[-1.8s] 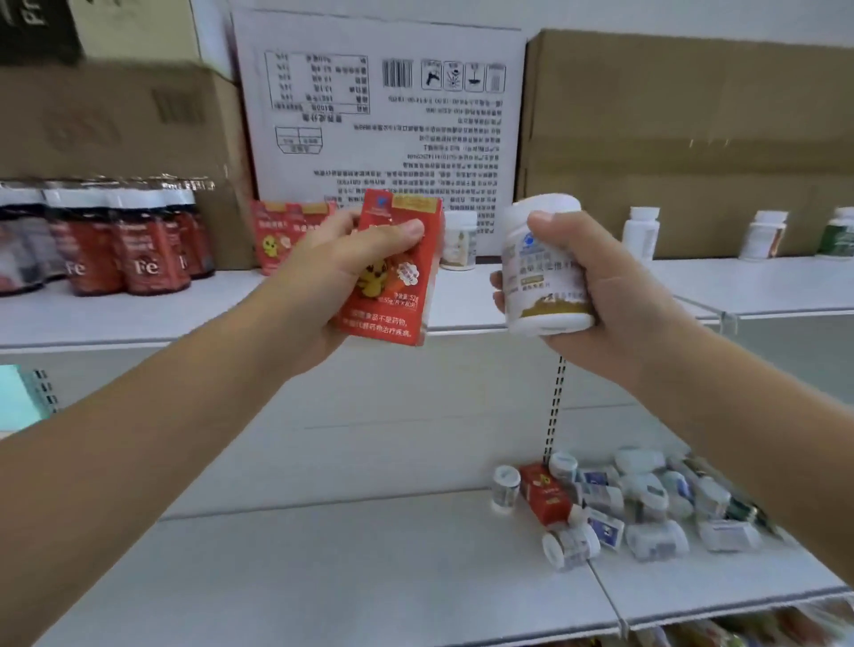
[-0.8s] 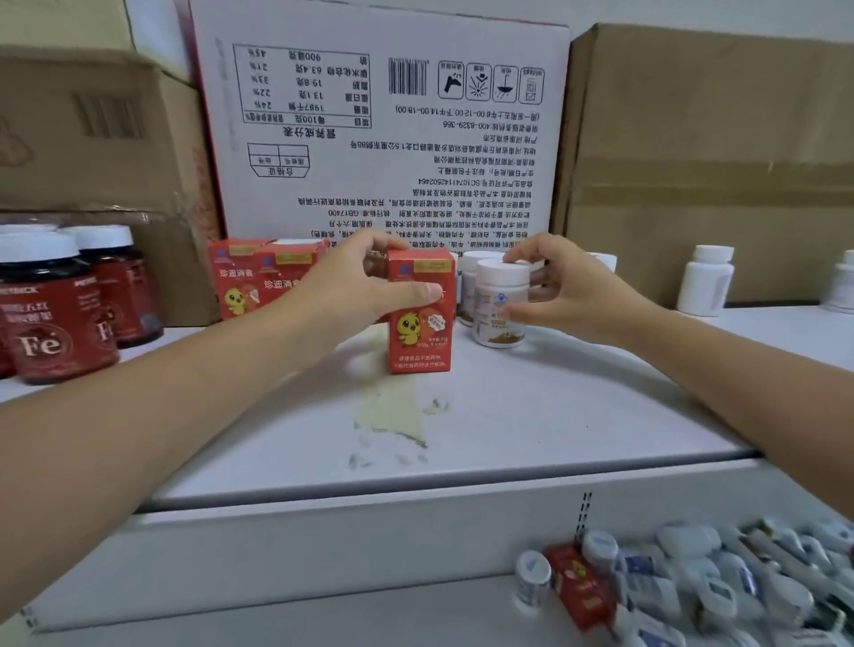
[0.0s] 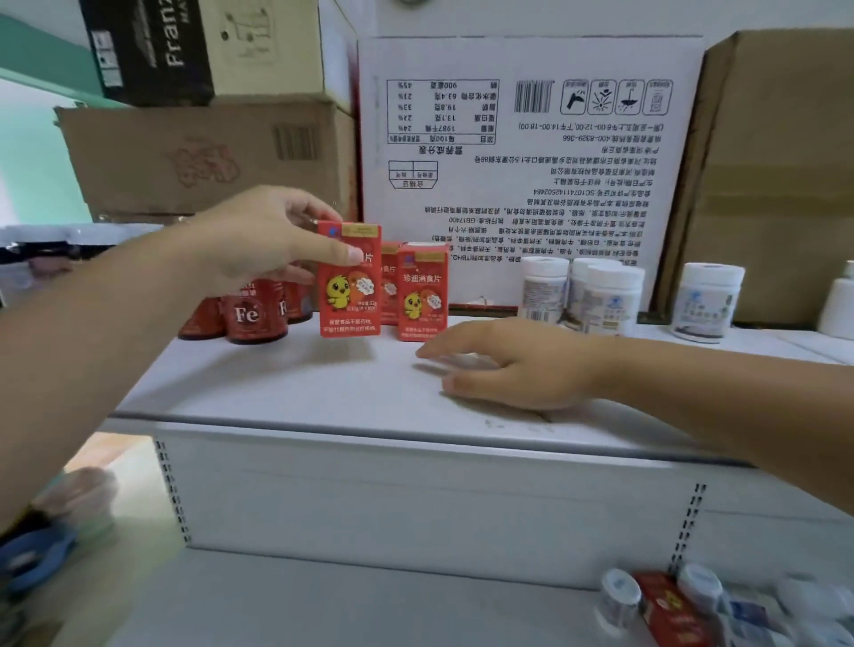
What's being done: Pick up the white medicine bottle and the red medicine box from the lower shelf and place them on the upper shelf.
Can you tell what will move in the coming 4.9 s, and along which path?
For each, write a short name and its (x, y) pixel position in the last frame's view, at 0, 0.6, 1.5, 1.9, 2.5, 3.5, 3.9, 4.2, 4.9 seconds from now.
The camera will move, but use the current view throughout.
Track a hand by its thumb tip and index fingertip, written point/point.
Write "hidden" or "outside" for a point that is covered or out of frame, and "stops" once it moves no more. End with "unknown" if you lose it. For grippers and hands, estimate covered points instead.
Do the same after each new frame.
white bottle with gold-trimmed label: (618, 600) (618, 600) (618, 600) (618, 600) (618, 600) outside outside (656, 325) (552, 306)
white bottle with gold-trimmed label: outside outside outside outside outside outside outside outside (657, 324)
left hand: (376, 262)/(356, 232) (357, 299)/(362, 265) (361, 345)/(324, 352) (592, 546)/(560, 448) outside/(618, 631) outside/(740, 644) outside (718, 310)/(710, 274) (574, 317)/(575, 291)
right hand: (439, 380)/(416, 351) (434, 386)/(406, 364) (477, 376)/(462, 353) outside outside outside outside outside (655, 344)/(656, 278)

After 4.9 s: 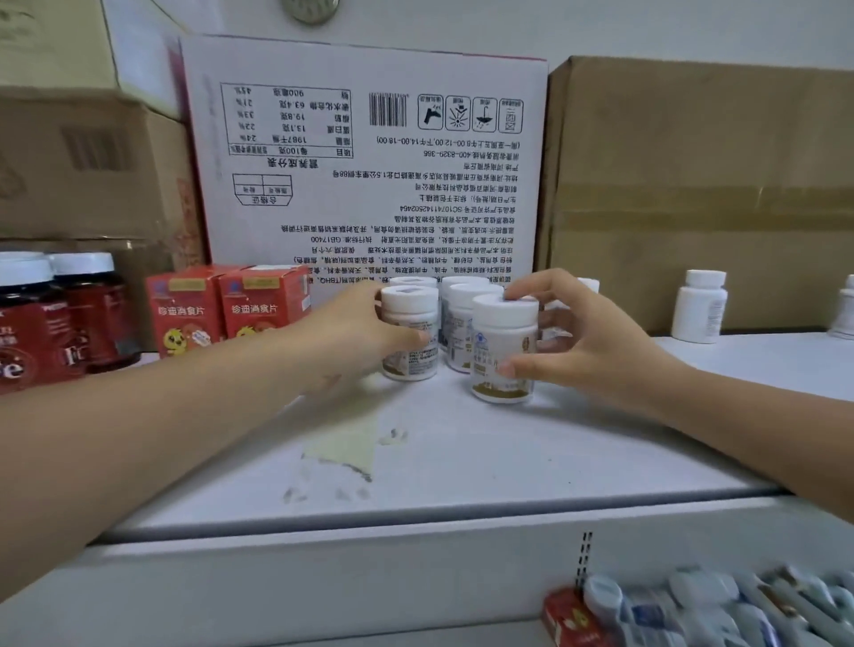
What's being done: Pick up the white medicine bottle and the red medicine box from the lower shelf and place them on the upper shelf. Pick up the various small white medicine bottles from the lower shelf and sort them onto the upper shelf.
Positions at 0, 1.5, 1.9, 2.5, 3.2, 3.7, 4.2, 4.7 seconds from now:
white bottle with gold-trimmed label: (503, 348) (488, 336) stops
red medicine box with yellow chick: (572, 619) (572, 619) (572, 619) (572, 619) (575, 635) outside outside (789, 314)
left hand: (432, 342)/(432, 314) (454, 401)/(424, 368) outside/(712, 425) outside/(671, 630) (614, 640)/(583, 640) outside outside outside/(808, 283)
right hand: (502, 370)/(503, 297) (672, 412)/(637, 384) outside outside outside (784, 645)/(770, 613) outside outside

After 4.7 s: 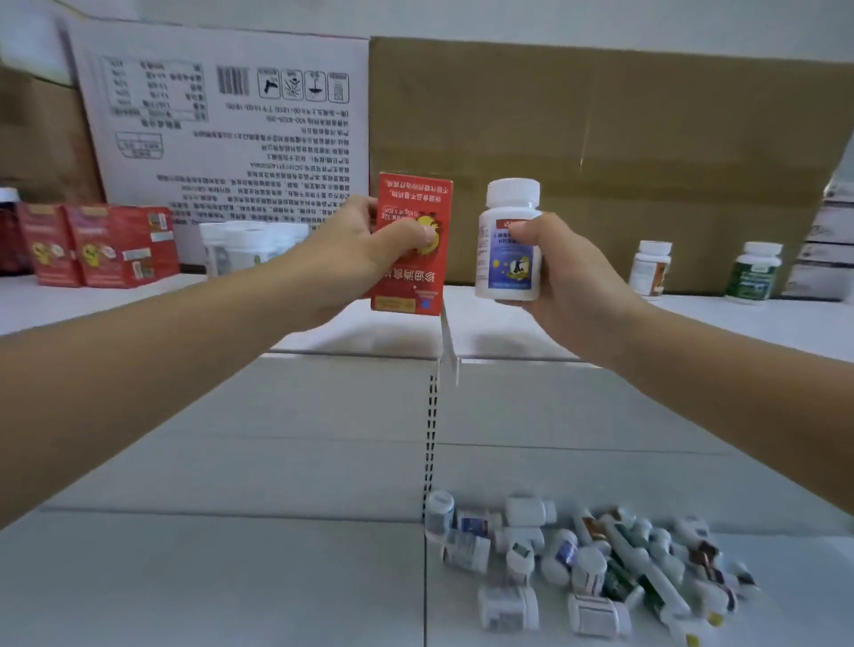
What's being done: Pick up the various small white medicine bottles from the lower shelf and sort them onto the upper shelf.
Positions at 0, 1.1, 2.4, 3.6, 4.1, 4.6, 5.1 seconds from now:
red medicine box with yellow chick: (411, 244) (471, 262) (270, 254) (13, 250) stops
small white bottle with blue label: (510, 240) (537, 262) stops
left hand: (438, 238)/(415, 220) (483, 262)/(464, 240) (278, 266)/(275, 229) (17, 258)/(27, 228) (15, 256)/(26, 232) outside/(6, 307) (283, 396)/(296, 363)
right hand: (505, 232)/(493, 228) (538, 272)/(536, 249) (321, 317)/(314, 282) (29, 308)/(44, 296) (37, 308)/(49, 297) (93, 317)/(111, 300) (492, 415)/(481, 370)

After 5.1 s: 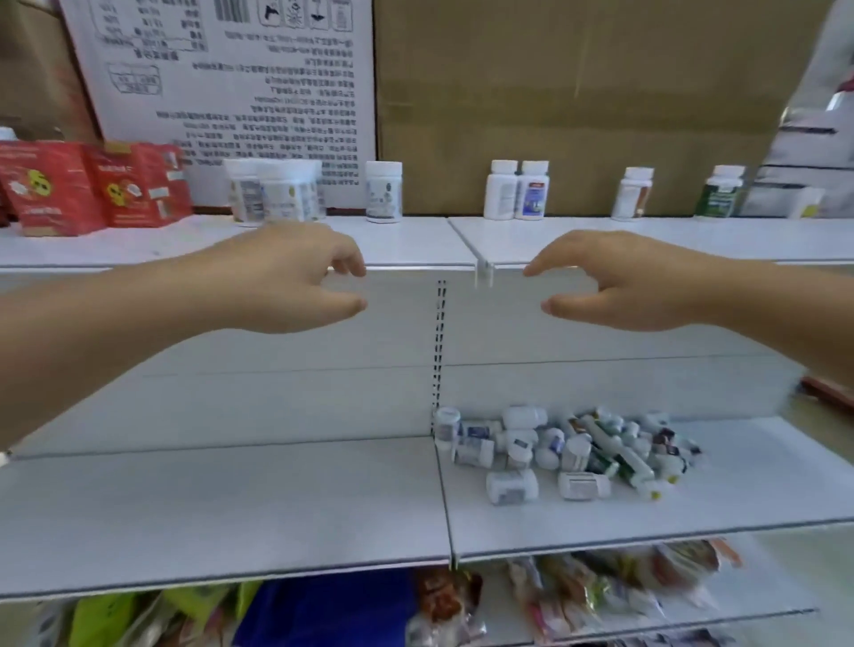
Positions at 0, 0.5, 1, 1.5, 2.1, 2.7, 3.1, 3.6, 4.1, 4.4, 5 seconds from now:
white bottle with gray-trimmed label: (447, 427) (447, 427) (447, 427) (450, 424) (501, 379) (540, 280) (473, 199) (450, 166) (355, 117) (364, 155) (395, 198)
white bottle with gray-trimmed label: (511, 487) (511, 487) (511, 487) (508, 458) (599, 374) (673, 284) (620, 218) (551, 194) (481, 156) (438, 162) (432, 196)
left hand: (367, 298)/(366, 275) (462, 419)/(458, 393) (463, 432)/(466, 410) (457, 423)/(449, 406) (504, 354)/(517, 356) (560, 238)/(552, 244) (456, 163)/(479, 185) (450, 156)/(463, 166) (371, 102)/(374, 110) (377, 153)/(377, 151) (406, 199)/(393, 180)
right hand: (538, 302)/(520, 274) (632, 430)/(610, 401) (532, 495)/(510, 465) (513, 474)/(500, 442) (610, 354)/(593, 356) (679, 239)/(607, 257) (630, 169)/(567, 196) (547, 145)/(519, 167) (463, 120)/(455, 138) (419, 144)/(426, 139) (424, 206)/(433, 166)

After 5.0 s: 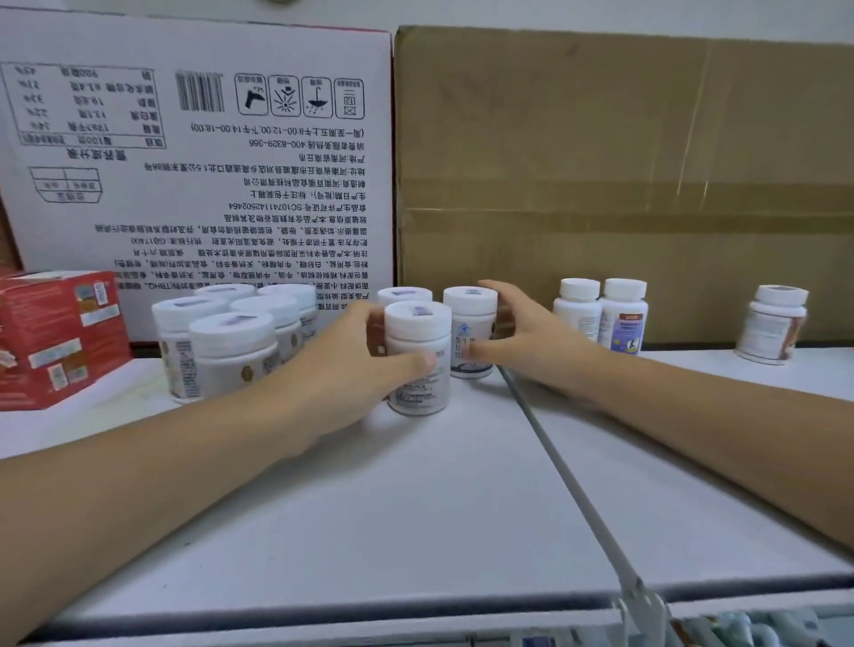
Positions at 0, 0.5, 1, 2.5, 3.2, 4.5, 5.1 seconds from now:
white bottle with gray-trimmed label: (418, 358) (405, 355) (402, 349) (445, 379) stops
white bottle with gray-trimmed label: outside outside outside outside outside (817, 425) (836, 328)
left hand: (436, 359)/(414, 323) (431, 354)/(394, 324) (432, 346)/(396, 325) outside outside outside outside/(836, 304)
right hand: (459, 351)/(471, 286) (452, 347)/(464, 302) (454, 363)/(463, 335) outside outside outside outside

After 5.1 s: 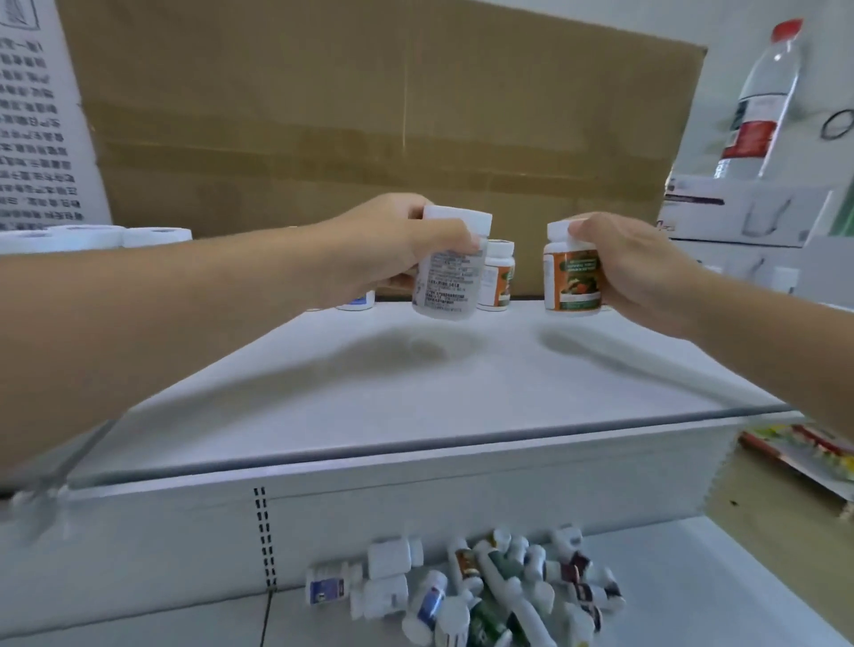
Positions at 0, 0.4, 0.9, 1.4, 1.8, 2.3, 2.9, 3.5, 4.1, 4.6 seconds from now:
white bottle with gray-trimmed label: (451, 261) (466, 279) (453, 281) (444, 259) (297, 245) (229, 260) (141, 287) (133, 281) stops
small white bottle with orange and green label: (572, 267) (543, 277) (534, 274) stops
left hand: (482, 247)/(464, 242) (493, 265)/(472, 257) (462, 267)/(450, 245) (479, 242)/(440, 236) (329, 190)/(320, 207) (267, 205)/(244, 213) (180, 251)/(176, 235) (159, 267)/(157, 221) (195, 422)/(211, 372) outside/(408, 631)
right hand: (564, 228)/(549, 237) (537, 245)/(525, 250) (529, 258)/(527, 244) (525, 270)/(508, 264) (420, 342)/(391, 318) (306, 348)/(283, 320) (229, 353)/(210, 336) (226, 352)/(210, 333) (458, 406)/(432, 359) outside/(748, 576)

